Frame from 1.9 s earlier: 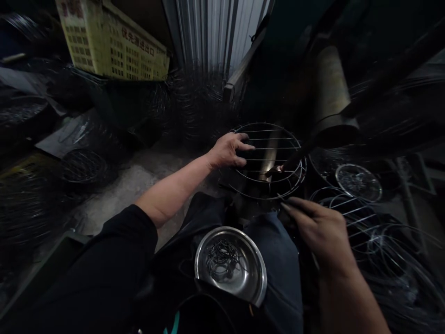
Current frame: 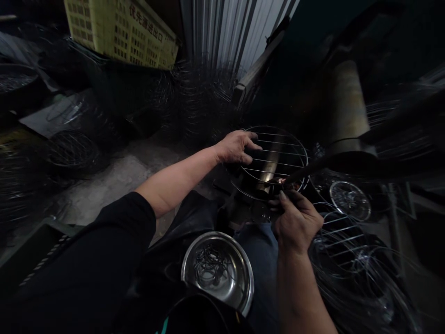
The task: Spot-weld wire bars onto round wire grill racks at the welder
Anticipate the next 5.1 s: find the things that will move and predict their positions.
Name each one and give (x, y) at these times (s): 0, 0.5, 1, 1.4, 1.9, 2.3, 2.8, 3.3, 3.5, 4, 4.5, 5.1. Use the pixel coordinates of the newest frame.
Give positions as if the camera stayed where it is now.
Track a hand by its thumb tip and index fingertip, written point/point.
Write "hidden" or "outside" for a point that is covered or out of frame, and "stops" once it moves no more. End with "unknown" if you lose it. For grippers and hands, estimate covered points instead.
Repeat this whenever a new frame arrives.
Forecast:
round wire grill rack: (271, 161) (268, 168) (263, 168) (254, 169) (261, 166) (263, 164) (267, 161) (265, 162) (265, 161) (270, 162) (265, 163) (259, 165)
left hand: (247, 159)/(262, 150) (247, 163)/(260, 155) (247, 146)/(246, 141) (237, 168)/(243, 148) (241, 167)/(246, 148) (243, 165)/(249, 145) (247, 161)/(254, 144) stops
right hand: (279, 191)/(284, 191) (280, 190)/(283, 189) (218, 262)/(213, 261) (233, 259)/(227, 254) (272, 196)/(273, 193) (275, 198)/(279, 197) (278, 194)/(282, 194) (279, 191)/(282, 192) (274, 196)/(279, 194) (277, 196)/(282, 196) (216, 259)/(211, 261) (258, 255)/(261, 249)

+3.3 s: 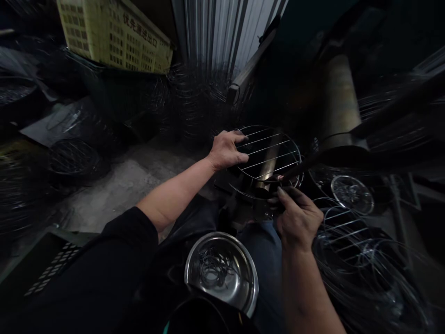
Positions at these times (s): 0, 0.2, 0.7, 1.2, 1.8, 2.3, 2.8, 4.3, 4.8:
right hand: (278, 189)/(282, 189) (274, 194)/(279, 192) (277, 194)/(281, 193) (220, 260)/(214, 262) (261, 254)/(264, 248) (270, 194)/(273, 191) (271, 192)/(276, 191) (273, 196)/(276, 195) (275, 198)/(279, 198)

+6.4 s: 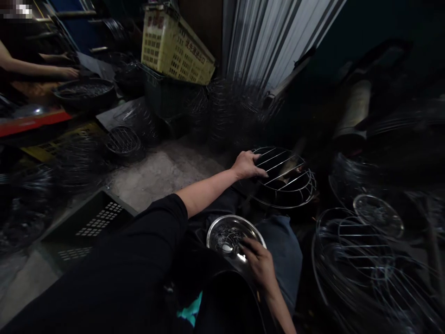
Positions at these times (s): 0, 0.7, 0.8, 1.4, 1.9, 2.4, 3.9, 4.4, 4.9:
round wire grill rack: (281, 174) (284, 158) (285, 156) (294, 154) (294, 154) (293, 155) hidden hidden hidden
left hand: (267, 176)/(264, 163) (268, 162)/(270, 142) (269, 161)/(271, 141) (276, 156)/(280, 140) (277, 155)/(279, 140) (279, 152)/(279, 143) unknown
right hand: (244, 245)/(240, 240) (289, 181)/(289, 182) (289, 178)/(289, 179) (293, 177)/(296, 181) (294, 174)/(297, 177) (297, 173)/(299, 176) (239, 241)/(233, 244) (245, 249)/(234, 243) (305, 270)/(291, 264)

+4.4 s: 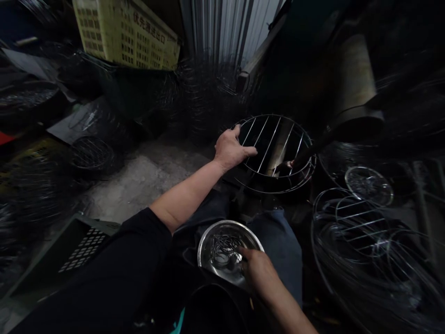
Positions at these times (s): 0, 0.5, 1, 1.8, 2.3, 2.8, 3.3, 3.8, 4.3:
round wire grill rack: hidden hidden (278, 153) (282, 148) (284, 145) (280, 147) (279, 149) (271, 149) (275, 152)
right hand: (242, 262)/(229, 256) (308, 273)/(293, 265) (286, 191)/(283, 188) (279, 178)/(285, 179) (281, 178)/(287, 178) (283, 175)/(289, 175) (241, 222)/(236, 216) (237, 261)/(228, 262) (280, 181)/(282, 180)

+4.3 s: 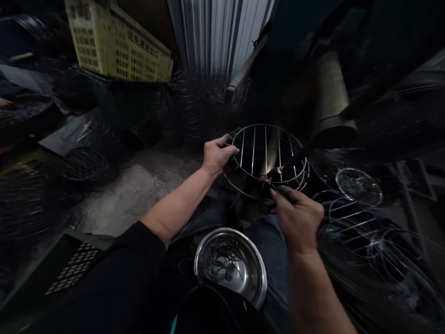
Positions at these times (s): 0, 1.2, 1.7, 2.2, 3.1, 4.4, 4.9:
left hand: (238, 148)/(233, 133) (245, 142)/(239, 129) (245, 142)/(240, 131) (245, 141)/(240, 130) (234, 148)/(235, 132) (239, 151)/(241, 131) (238, 152)/(240, 131)
right hand: (272, 187)/(274, 185) (279, 177)/(282, 178) (275, 182)/(279, 182) (273, 181)/(277, 182) (233, 264)/(224, 260) (278, 180)/(281, 181) (279, 187)/(281, 189)

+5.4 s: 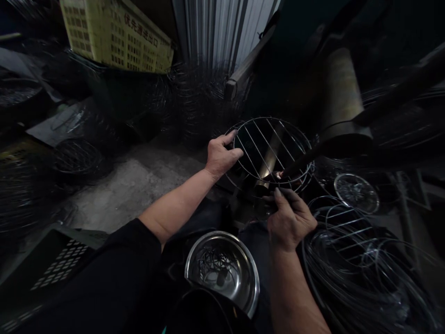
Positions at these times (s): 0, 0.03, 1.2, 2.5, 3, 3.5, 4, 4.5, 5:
left hand: (237, 151)/(242, 130) (237, 151)/(242, 130) (238, 149)/(243, 129) (236, 155)/(239, 135) (239, 156)/(242, 136) (242, 157)/(242, 137) (244, 155)/(243, 134) (246, 151)/(246, 131) (247, 149)/(248, 131)
right hand: (276, 188)/(280, 189) (276, 188)/(280, 189) (273, 189)/(276, 189) (230, 279)/(220, 278) (288, 271)/(283, 269) (284, 210)/(283, 205) (274, 191)/(275, 191) (274, 189)/(276, 189) (275, 183)/(276, 184)

